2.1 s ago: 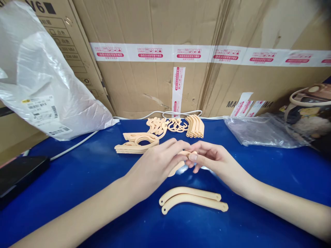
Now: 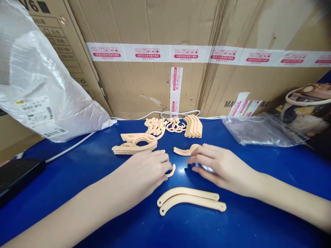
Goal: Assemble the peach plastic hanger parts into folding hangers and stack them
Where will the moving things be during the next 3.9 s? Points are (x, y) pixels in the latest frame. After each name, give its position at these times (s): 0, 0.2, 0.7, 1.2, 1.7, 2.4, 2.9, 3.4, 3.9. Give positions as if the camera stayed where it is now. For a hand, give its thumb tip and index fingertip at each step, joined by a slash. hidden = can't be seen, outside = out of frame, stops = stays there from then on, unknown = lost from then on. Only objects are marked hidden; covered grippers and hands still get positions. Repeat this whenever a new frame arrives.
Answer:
peach plastic hanger hook: (171, 173) (172, 165) (167, 156) (168, 159) (169, 156) (185, 170) (203, 155) (202, 149) (204, 149)
long curved peach hanger arm: (190, 200) (190, 200) (190, 200) (190, 200) (190, 200) (190, 200) (191, 199) (194, 198) (165, 164)
left hand: (167, 172)/(169, 173) (165, 167)/(171, 169) (167, 170)/(172, 169) (169, 164)/(168, 165) (170, 165)/(170, 164) (188, 195)/(190, 196) (181, 197)/(174, 195) (176, 199)/(169, 199) (162, 145)/(162, 152)
right hand: (196, 165)/(188, 164) (194, 174)/(185, 173) (196, 174)/(185, 173) (196, 174)/(186, 173) (195, 175)/(186, 174) (194, 170)/(189, 162) (199, 159)/(201, 163) (196, 158)/(197, 164) (198, 158)/(196, 163)

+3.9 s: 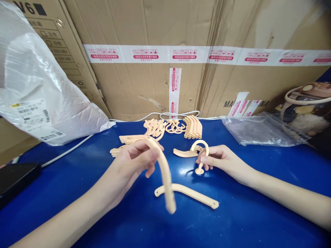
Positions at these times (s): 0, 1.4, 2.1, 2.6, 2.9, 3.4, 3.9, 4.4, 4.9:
peach plastic hanger hook: (204, 151) (196, 152) (197, 153) (198, 152) (197, 153) (200, 145) stops
long curved peach hanger arm: (164, 167) (176, 179) (176, 179) (172, 173) (173, 174) (173, 166) (175, 169) stops
left hand: (160, 147)/(161, 155) (185, 186)/(173, 190) (180, 185)/(184, 179) (179, 179)/(184, 169) (182, 182)/(191, 168) (175, 174)/(186, 164) (177, 176)/(189, 163) (176, 174)/(189, 162) (174, 175)/(189, 165)
right hand: (199, 160)/(197, 165) (195, 165)/(193, 163) (196, 163)/(197, 163) (195, 164)/(193, 163) (194, 167)/(194, 169) (198, 154)/(196, 154) (198, 158)/(197, 158) (197, 157)/(197, 158) (196, 159)/(196, 162)

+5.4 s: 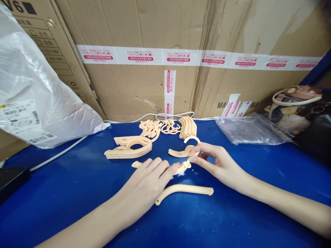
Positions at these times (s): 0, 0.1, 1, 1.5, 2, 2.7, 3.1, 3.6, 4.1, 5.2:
peach plastic hanger hook: (197, 146) (197, 146) (196, 147) (197, 148) (195, 149) (170, 143) (172, 141) (171, 143) (176, 150) (178, 149)
long curved peach hanger arm: (170, 171) (170, 171) (168, 172) (168, 172) (167, 177) (152, 192) (157, 180) (154, 189) (153, 195) (159, 189)
long curved peach hanger arm: (184, 188) (184, 188) (184, 188) (184, 188) (184, 188) (183, 189) (189, 174) (193, 174) (193, 176) (193, 181)
left hand: (159, 176)/(179, 165) (158, 177)/(178, 165) (154, 181)/(180, 164) (157, 180)/(178, 165) (178, 173)/(177, 178) (175, 163)/(171, 170) (174, 163)/(171, 164) (174, 157)/(181, 164) (178, 166)/(186, 171) (176, 167)/(181, 171)
right hand: (190, 157)/(190, 160) (190, 157)/(190, 160) (190, 158)/(190, 162) (189, 158)/(190, 163) (188, 164)/(188, 167) (185, 195)/(179, 182) (194, 172)/(186, 176) (187, 179)/(193, 183) (187, 181)/(188, 178) (187, 185)/(195, 187)

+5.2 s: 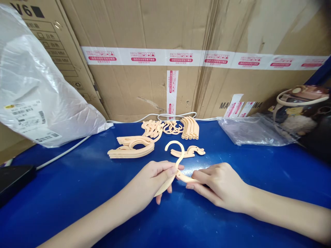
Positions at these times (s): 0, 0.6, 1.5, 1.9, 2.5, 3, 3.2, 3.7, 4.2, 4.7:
peach plastic hanger hook: (180, 149) (187, 154) (184, 156) (181, 159) (195, 146) (194, 150) (194, 152) (189, 155) (194, 150) (198, 155)
long curved peach hanger arm: (162, 189) (143, 184) (144, 179) (150, 182) (189, 186) (192, 181) (192, 178) (185, 177) (188, 178) (194, 175)
long curved peach hanger arm: (197, 181) (197, 183) (190, 162) (190, 166) (201, 143) (197, 146) (197, 148) (195, 149) (199, 143) (202, 147)
small peach hanger end clip: (188, 154) (188, 154) (188, 154) (188, 154) (188, 154) (182, 163) (177, 163) (173, 167) (170, 159) (170, 162)
small peach hanger end clip: (189, 151) (189, 151) (189, 151) (189, 151) (189, 151) (179, 155) (172, 156) (166, 163) stops
left hand: (179, 167)/(184, 171) (178, 175)/(171, 189) (184, 185)/(174, 184) (189, 197)/(179, 193) (185, 192)/(186, 188) (186, 193)/(186, 172) (187, 194)/(181, 171) (170, 170)/(173, 173) (165, 164)/(172, 163) (171, 164)/(179, 165)
right hand: (190, 185)/(198, 188) (188, 187)/(201, 188) (193, 176)/(186, 168) (192, 174)/(185, 169) (200, 146)/(197, 147) (198, 151)/(194, 150) (198, 152)/(192, 151) (189, 181)/(185, 178) (193, 182)/(184, 178) (195, 178)/(185, 172)

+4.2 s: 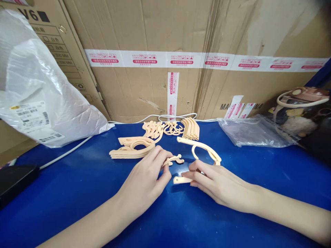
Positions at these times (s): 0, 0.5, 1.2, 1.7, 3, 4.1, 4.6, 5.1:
peach plastic hanger hook: (194, 152) (198, 156) (199, 155) (197, 158) (197, 156) (195, 163) stops
long curved peach hanger arm: (189, 179) (195, 176) (195, 176) (196, 177) (194, 179) (195, 182) stops
long curved peach hanger arm: (200, 145) (202, 148) (203, 146) (201, 151) (202, 146) (199, 157) stops
small peach hanger end clip: (171, 160) (171, 163) (179, 175) (178, 181) (177, 178) (180, 186) stops
left hand: (166, 165)/(173, 164) (172, 165)/(179, 165) (179, 181)/(173, 182) (178, 180)/(173, 181) (178, 184)/(173, 178) (179, 186)/(172, 186) (179, 185)/(173, 189) (177, 187)/(171, 192)
right hand: (193, 183)/(184, 178) (195, 179)/(186, 173) (195, 182)/(190, 175) (195, 181)/(195, 183) (194, 184)/(189, 176) (194, 190)/(193, 193) (194, 189)/(194, 192) (192, 188)/(191, 190)

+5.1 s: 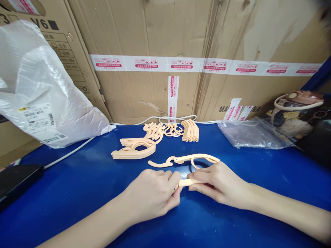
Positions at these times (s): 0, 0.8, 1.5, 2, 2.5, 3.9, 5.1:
peach plastic hanger hook: (193, 163) (188, 162) (187, 161) (187, 151) (189, 148) (189, 147) (211, 211)
long curved peach hanger arm: (194, 182) (193, 173) (197, 186) (191, 182) (189, 178) (189, 176) (197, 217)
long curved peach hanger arm: (197, 156) (190, 151) (188, 152) (193, 145) (196, 144) (194, 142) (205, 187)
small peach hanger end clip: (178, 184) (177, 190) (176, 196) (171, 181) (170, 174) hidden hidden
small peach hanger end clip: (166, 163) (166, 163) (166, 163) (177, 156) (176, 159) stops
left hand: (177, 186)/(172, 190) (174, 176)/(172, 183) (165, 201)/(176, 201) (164, 175)/(178, 177) (166, 169)/(179, 174) (174, 178)/(177, 181) (187, 200)/(193, 203)
right hand: (192, 187)/(191, 189) (202, 155)/(198, 158) (198, 159)/(190, 160) (198, 155)/(193, 155) (201, 151)/(193, 151) (197, 154)/(192, 153) (194, 168)/(180, 166)

